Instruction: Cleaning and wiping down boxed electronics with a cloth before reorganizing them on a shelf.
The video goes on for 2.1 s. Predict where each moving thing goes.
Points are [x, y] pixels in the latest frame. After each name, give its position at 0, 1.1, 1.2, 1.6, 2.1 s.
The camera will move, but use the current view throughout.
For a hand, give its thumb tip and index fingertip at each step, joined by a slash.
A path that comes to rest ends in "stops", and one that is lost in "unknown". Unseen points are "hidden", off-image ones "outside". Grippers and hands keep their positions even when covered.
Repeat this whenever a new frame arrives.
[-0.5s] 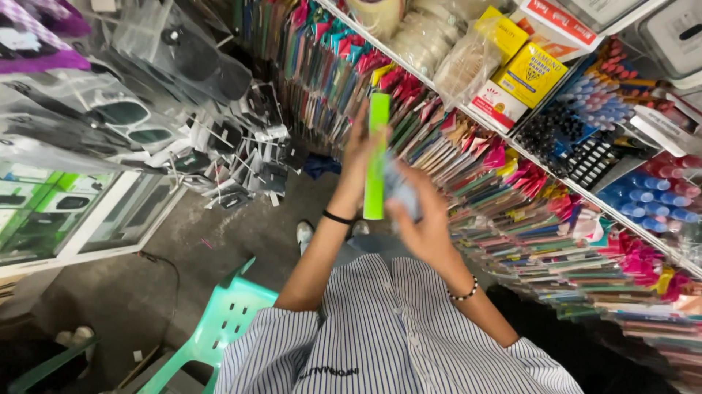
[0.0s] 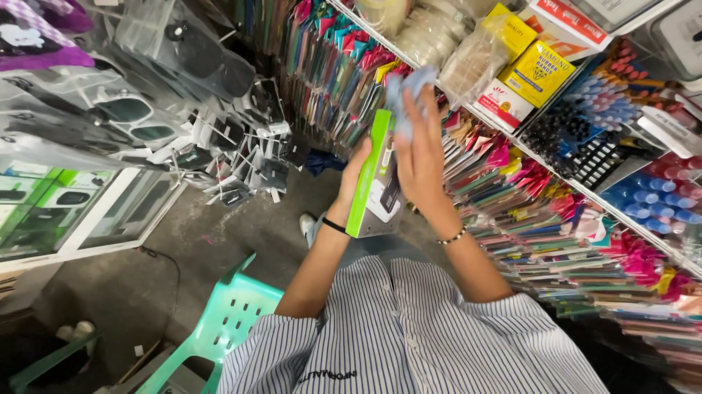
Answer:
green and grey power bank box: [376, 175] outside outside outside outside
light blue cloth: [407, 94] outside outside outside hidden
left hand: [360, 148]/[384, 149] outside outside unknown
right hand: [393, 141]/[398, 99] outside outside outside outside

